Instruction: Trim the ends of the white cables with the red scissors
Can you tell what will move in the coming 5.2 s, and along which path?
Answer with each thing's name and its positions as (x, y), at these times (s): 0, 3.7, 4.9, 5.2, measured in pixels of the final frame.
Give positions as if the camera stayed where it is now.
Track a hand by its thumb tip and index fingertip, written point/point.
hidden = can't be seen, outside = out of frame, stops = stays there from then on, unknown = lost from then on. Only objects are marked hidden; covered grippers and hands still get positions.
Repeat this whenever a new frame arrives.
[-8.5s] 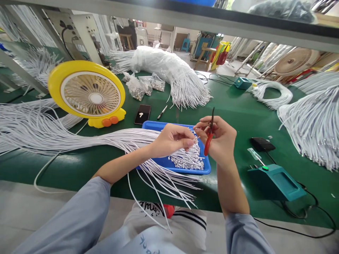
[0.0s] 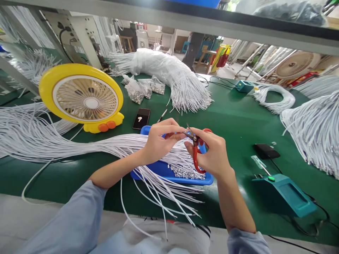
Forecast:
red scissors: (197, 145) (211, 146) (215, 140) (209, 168)
white cable: (177, 135) (179, 139) (187, 150) hidden
left hand: (187, 134)/(190, 134) (198, 143)/(188, 140) (200, 155)/(192, 156) (209, 207)/(202, 204)
right hand: (186, 143)/(186, 131) (194, 139)/(199, 134) (197, 138)/(204, 132) (205, 164)/(205, 160)

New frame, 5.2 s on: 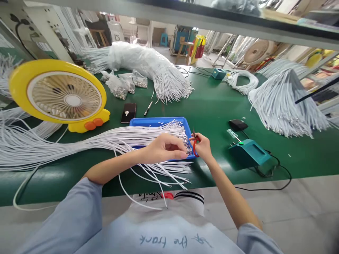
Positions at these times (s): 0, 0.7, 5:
red scissors: (194, 143) (205, 140) (208, 143)
left hand: (190, 158)/(185, 159) (195, 210)/(202, 210) unknown
right hand: (192, 141)/(191, 138) (202, 136)/(204, 133) (206, 133)/(206, 133)

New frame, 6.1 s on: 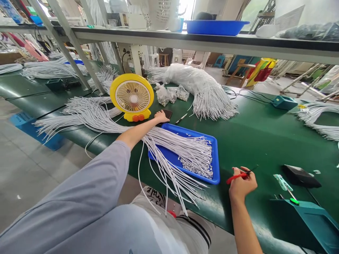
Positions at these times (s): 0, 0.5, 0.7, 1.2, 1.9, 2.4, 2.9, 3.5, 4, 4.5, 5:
left hand: (166, 117)/(164, 115) (162, 122)/(161, 117) (162, 123)/(161, 118) (161, 125)/(161, 118) (172, 117)/(164, 110) (168, 115)/(165, 112) (168, 115)/(166, 113) (173, 113)/(170, 111) (172, 114)/(170, 112) (176, 142)/(173, 142) (173, 141)/(173, 142)

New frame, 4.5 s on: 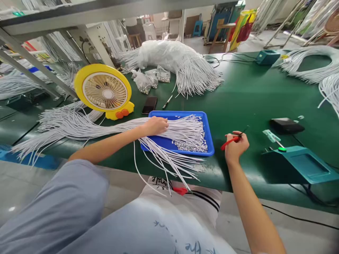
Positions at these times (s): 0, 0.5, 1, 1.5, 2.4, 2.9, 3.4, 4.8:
red scissors: (234, 140) (233, 140) (234, 140) (212, 113) (214, 112) (212, 111) (214, 109) (195, 119)
white cable: hidden hidden (196, 138) (192, 124) (184, 115) (180, 117) (186, 114) (179, 109)
left hand: (167, 127)/(164, 127) (164, 126)/(163, 127) (193, 138)/(190, 142) (190, 124)/(194, 127) (191, 114)/(192, 116) (187, 108)/(191, 112) (194, 115)/(194, 116) (186, 108)/(188, 111)
right hand: (229, 134)/(232, 132) (229, 135)/(232, 133) (227, 131)/(230, 131) (198, 107)/(203, 98) (194, 112)/(203, 104) (194, 109)/(202, 101) (190, 112)/(202, 104) (185, 118)/(185, 106)

